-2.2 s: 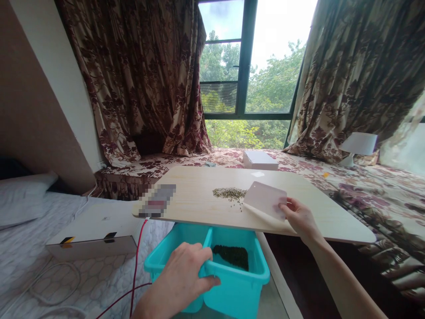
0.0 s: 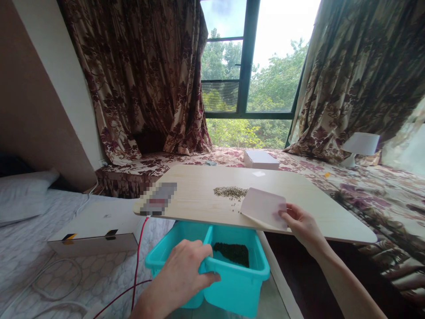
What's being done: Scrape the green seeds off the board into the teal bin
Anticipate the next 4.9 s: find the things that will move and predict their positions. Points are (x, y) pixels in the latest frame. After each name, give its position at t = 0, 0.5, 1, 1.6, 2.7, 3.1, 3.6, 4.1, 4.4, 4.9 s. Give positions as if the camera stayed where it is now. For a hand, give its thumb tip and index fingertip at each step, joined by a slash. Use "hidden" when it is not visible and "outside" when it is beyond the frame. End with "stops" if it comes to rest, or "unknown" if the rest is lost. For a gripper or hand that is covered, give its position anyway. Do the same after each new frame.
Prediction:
white plastic scraper: (264, 207) (259, 202) (253, 199) (251, 208) (260, 195) (258, 197) (262, 208) (258, 200) (256, 202) (253, 206)
right hand: (278, 209)/(276, 205) (273, 204)/(271, 200) (267, 201)/(265, 198) (266, 210)/(264, 207) (272, 198)/(269, 194) (270, 199)/(268, 195) (278, 209)/(275, 205) (271, 202)/(269, 198) (270, 205)/(268, 201) (265, 210)/(264, 206)

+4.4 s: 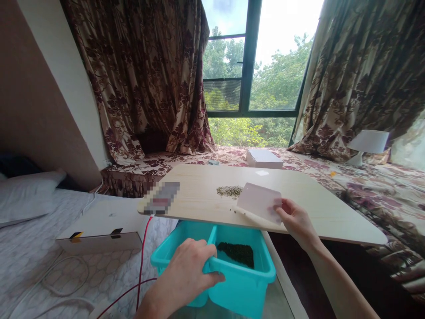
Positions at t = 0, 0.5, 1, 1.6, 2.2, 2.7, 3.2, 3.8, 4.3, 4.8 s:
teal two-compartment plastic bin: (214, 266) (210, 264) (211, 264) (236, 269) (235, 271) (219, 265) (208, 262) stops
white plastic scraper: (260, 202) (257, 206) (267, 196) (264, 194) (259, 196) (255, 197) (253, 197) (257, 198) stops
left hand: (220, 276)/(212, 267) (215, 275)/(207, 265) (218, 277)/(210, 266) (245, 305)/(238, 282) (242, 301)/(237, 284) (223, 279)/(218, 269) (213, 270)/(210, 264) stops
right hand: (275, 205)/(273, 201) (269, 210)/(269, 206) (280, 201)/(279, 197) (278, 197)/(275, 193) (272, 197)/(270, 194) (269, 197)/(266, 194) (268, 199)/(265, 195) (270, 200)/(267, 196) stops

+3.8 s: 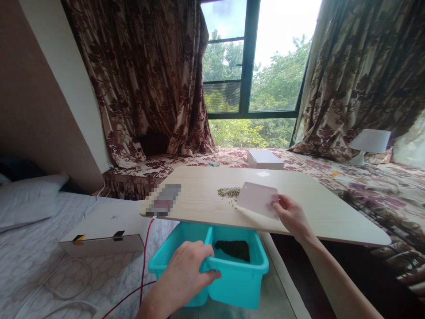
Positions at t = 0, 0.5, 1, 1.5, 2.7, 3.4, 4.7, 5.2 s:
teal two-compartment plastic bin: (210, 264) (209, 263) (209, 261) (208, 262) (206, 260) (201, 260) (260, 280) (256, 267)
white plastic scraper: (258, 199) (257, 201) (259, 201) (257, 202) (256, 199) (243, 200) (280, 202) (267, 200)
pile of green seeds: (229, 192) (229, 192) (230, 193) (229, 193) (228, 192) (223, 192) (238, 195) (233, 194)
left hand: (215, 273)/(211, 266) (214, 272)/(209, 265) (213, 271)/(209, 264) (213, 271)/(209, 264) (212, 269)/(207, 263) (204, 269)/(201, 264) (264, 305)/(259, 291) (261, 285)/(256, 273)
right hand: (272, 201)/(269, 197) (271, 203)/(269, 199) (272, 204)/(270, 199) (271, 204)/(268, 199) (269, 201)/(266, 197) (256, 202)/(254, 200) (293, 206)/(290, 201) (282, 205)/(278, 201)

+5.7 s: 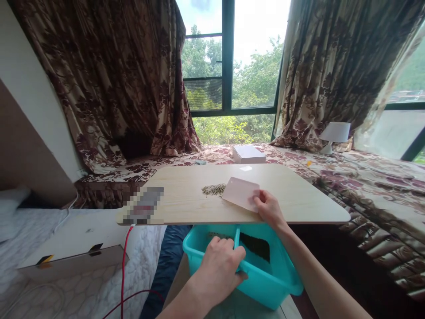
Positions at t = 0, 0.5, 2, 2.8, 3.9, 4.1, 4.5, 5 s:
teal two-compartment plastic bin: (240, 262) (241, 263) (214, 265) (208, 259) stops
white plastic scraper: (241, 194) (241, 200) (254, 187) (253, 190) (254, 191) (252, 192) (250, 192) (254, 192)
left hand: (245, 277)/(237, 264) (245, 277)/(238, 263) (216, 283)/(215, 269) (211, 267)/(210, 258) (221, 260)/(218, 256) (222, 259)/(220, 256) (220, 263)/(218, 257) (217, 266)/(216, 258)
right hand: (254, 196)/(251, 193) (254, 202)/(252, 199) (265, 189)/(263, 185) (267, 190)/(264, 186) (267, 192)/(264, 186) (267, 192)/(263, 187) (265, 192)/(261, 187) (268, 191)/(265, 186)

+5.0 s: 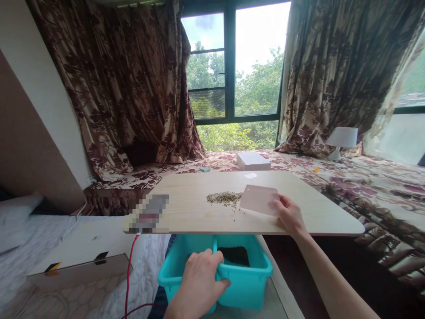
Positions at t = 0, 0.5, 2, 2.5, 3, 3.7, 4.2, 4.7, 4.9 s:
white plastic scraper: (259, 200) (258, 201) (256, 202) (254, 203) (256, 212) (255, 208) (251, 213) (257, 203) (251, 203)
left hand: (223, 279)/(221, 270) (222, 279)/(221, 271) (222, 279)/(220, 272) (222, 277)/(220, 271) (221, 271)/(218, 266) (221, 274)/(219, 269) stops
right hand: (274, 199)/(270, 194) (273, 200)/(270, 195) (270, 200)/(267, 196) (269, 201)/(265, 198) (267, 205)/(264, 203) (267, 203)/(264, 201) (266, 209)/(263, 206) (270, 203)/(268, 199) (263, 201)/(261, 199)

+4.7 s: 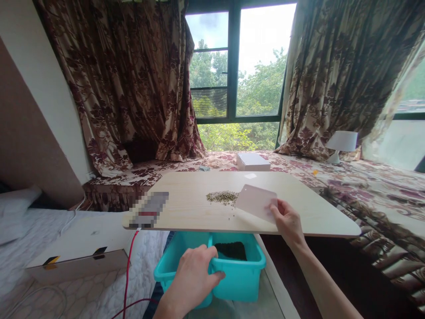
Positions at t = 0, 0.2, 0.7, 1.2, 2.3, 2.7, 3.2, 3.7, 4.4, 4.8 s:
white plastic scraper: (256, 203) (250, 203) (247, 208) (254, 202) (254, 204) (253, 205) (251, 205) (254, 208) (251, 205) (246, 206)
left hand: (218, 271)/(216, 265) (217, 272)/(216, 265) (216, 271)/(214, 265) (217, 274)/(215, 266) (216, 276)/(215, 268) (216, 276)/(215, 267) (216, 275)/(215, 266) (211, 279)/(211, 268) (209, 274)/(208, 262) (209, 273)/(208, 262)
right hand: (269, 203)/(267, 200) (262, 201)/(260, 199) (261, 207)/(259, 206) (266, 202)/(264, 199) (267, 203)/(265, 200) (266, 203)/(264, 200) (265, 203)/(263, 201) (266, 206)/(265, 205) (264, 205)/(262, 203) (259, 203)/(257, 202)

